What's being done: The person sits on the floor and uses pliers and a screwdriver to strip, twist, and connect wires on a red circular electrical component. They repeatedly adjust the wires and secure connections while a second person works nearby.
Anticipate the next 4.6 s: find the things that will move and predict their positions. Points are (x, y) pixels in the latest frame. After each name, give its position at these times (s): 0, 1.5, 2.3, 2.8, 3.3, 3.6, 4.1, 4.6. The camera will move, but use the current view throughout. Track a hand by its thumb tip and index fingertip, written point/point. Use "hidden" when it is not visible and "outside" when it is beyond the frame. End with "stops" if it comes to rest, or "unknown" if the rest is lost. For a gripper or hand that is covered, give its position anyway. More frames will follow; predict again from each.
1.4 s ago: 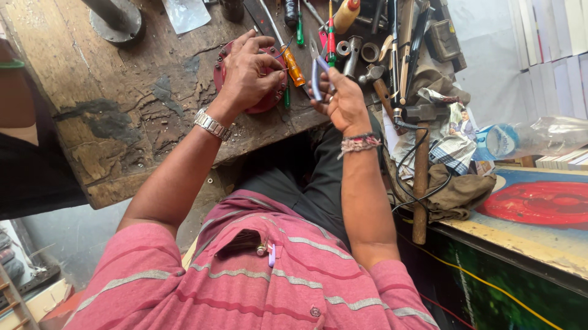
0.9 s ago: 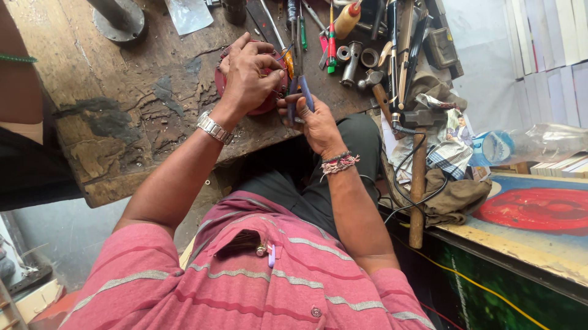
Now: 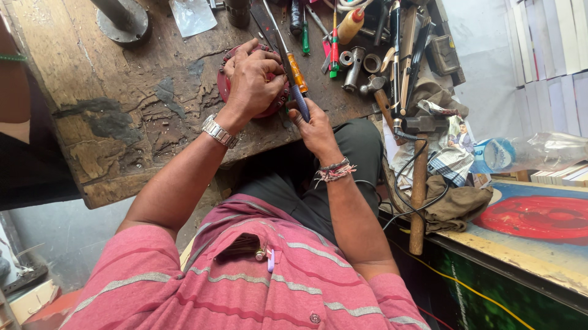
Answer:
blue-handled long-nose pliers: (294, 88) (287, 87) (290, 87) (297, 88) (298, 88) (324, 86) (321, 71) (321, 71)
red circular electrical component with wires: (254, 82) (240, 81) (238, 84) (251, 81) stops
left hand: (285, 81)/(283, 75) (248, 81)/(249, 73) (254, 80)/(253, 76) (277, 80)/(276, 76) (280, 82)/(278, 77) (280, 81)/(277, 78) (280, 86)/(277, 83) (282, 87)/(279, 83)
right hand: (288, 111)/(290, 106) (250, 109)/(272, 94) (262, 102)/(273, 96) (281, 108)/(281, 103) (285, 107)/(281, 100) (303, 97)/(314, 101) (320, 84)/(324, 78) (343, 61)/(344, 50)

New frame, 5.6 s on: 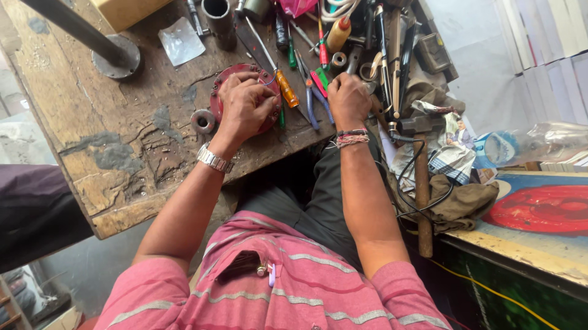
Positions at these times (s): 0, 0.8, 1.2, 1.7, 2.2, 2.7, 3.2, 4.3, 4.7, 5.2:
green folding blade knife: (322, 78) (292, 75) (296, 149) (320, 140) (306, 136) (293, 120) (293, 121) hidden hidden hidden
left hand: (275, 101)/(272, 97) (289, 88)/(283, 78) (280, 145)/(286, 149) (269, 108)/(262, 91) (275, 109)/(277, 102) (268, 107)/(264, 102) (262, 102)/(259, 98) (266, 102)/(261, 96) stops
right hand: (333, 78)/(337, 79) (306, 91)/(303, 87) (318, 125)/(308, 117) (314, 98)/(313, 98) (294, 102)/(299, 90) (275, 98)/(291, 82) (295, 94)/(293, 84) (280, 108)/(278, 93) stops

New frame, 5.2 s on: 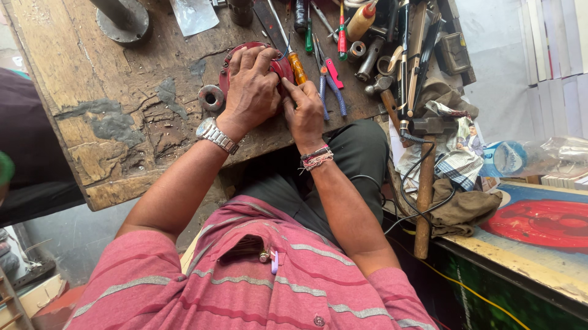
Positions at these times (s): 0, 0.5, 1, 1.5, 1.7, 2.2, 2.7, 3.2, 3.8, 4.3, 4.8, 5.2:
blue-handled long-nose pliers: (324, 74) (324, 74) (324, 74) (324, 74) (324, 74) (324, 74) (324, 74) (324, 74) (324, 74) (324, 74) (324, 81) (328, 86)
red circular electrical component with wires: (257, 79) (253, 83) (248, 83) (248, 86) (247, 85) (245, 86) (253, 82) stops
left hand: (276, 85)/(272, 81) (274, 90)/(269, 89) (266, 92)/(264, 90) (263, 91)/(261, 89) (263, 89)/(260, 88) (262, 88)/(258, 87) (270, 91)/(265, 89) (276, 88)/(272, 84) (283, 88)/(281, 84) (280, 90)/(276, 88) (283, 87)/(279, 86) (288, 81)/(283, 81)
right hand: (286, 95)/(284, 77) (278, 99)/(276, 81) (273, 101)/(270, 82) (271, 101)/(267, 83) (268, 104)/(266, 85) (269, 104)/(267, 88) (319, 86)/(320, 74) (293, 89)/(290, 74) (290, 85)/(290, 78) (286, 87)/(288, 84) (316, 104)/(327, 91) (309, 122)/(314, 113)

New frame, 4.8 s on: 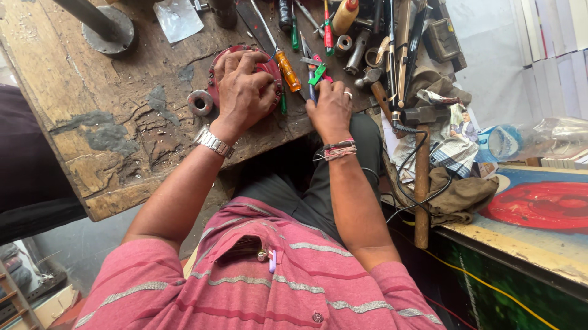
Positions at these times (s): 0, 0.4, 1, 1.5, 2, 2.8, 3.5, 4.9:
blue-handled long-nose pliers: (313, 77) (315, 83) (289, 94) (285, 95) (283, 95) (282, 94) (281, 96) (334, 75)
right hand: (309, 100)/(319, 87) (303, 119)/(307, 110) (285, 121)/(278, 107) (283, 121)/(280, 111) (275, 112)/(287, 120) (275, 108)/(283, 114) (275, 107)/(281, 116) (324, 88)/(338, 90)

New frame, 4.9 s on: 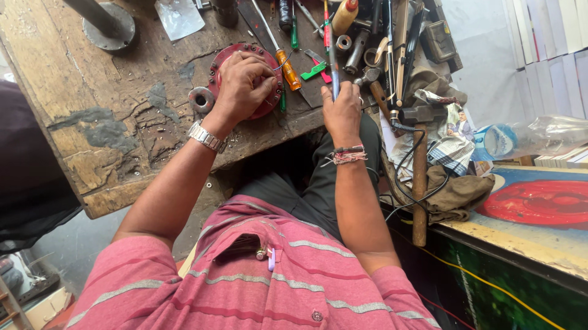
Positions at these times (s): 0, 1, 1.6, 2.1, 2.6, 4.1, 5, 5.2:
blue-handled long-nose pliers: (334, 72) (304, 75) stops
green folding blade knife: (313, 71) (314, 71) (296, 77) (278, 82) (282, 106) (298, 94) hidden hidden
left hand: (274, 81)/(271, 77) (276, 84)/(273, 79) (247, 78)/(243, 75) (246, 74)/(242, 73) (259, 90)/(256, 83) (266, 86)/(261, 85) stops
right hand: (322, 87)/(337, 90) (315, 58)/(328, 57) (303, 67)/(306, 65) (274, 80)/(278, 79) (287, 80)/(285, 82) (292, 89)/(297, 76) (273, 102)/(276, 86) (272, 102)/(275, 86)

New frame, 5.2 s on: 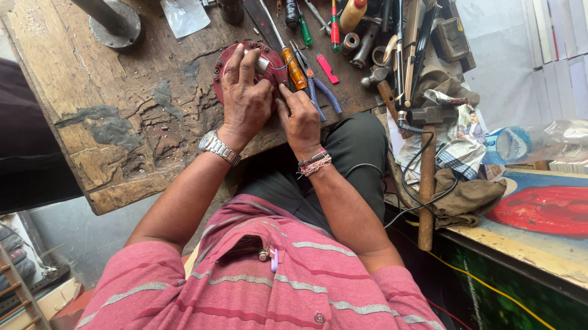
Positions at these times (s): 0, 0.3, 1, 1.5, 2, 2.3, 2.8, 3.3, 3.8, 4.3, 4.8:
right hand: (278, 101)/(280, 85) (278, 97)/(282, 81) (281, 100)/(281, 82) (282, 104)/(280, 84) (280, 113)/(282, 90) (284, 110)/(281, 88) (307, 108)/(306, 94) (288, 96)/(290, 80) (281, 89)/(285, 89) (283, 95)/(289, 91) (269, 95)/(271, 89)

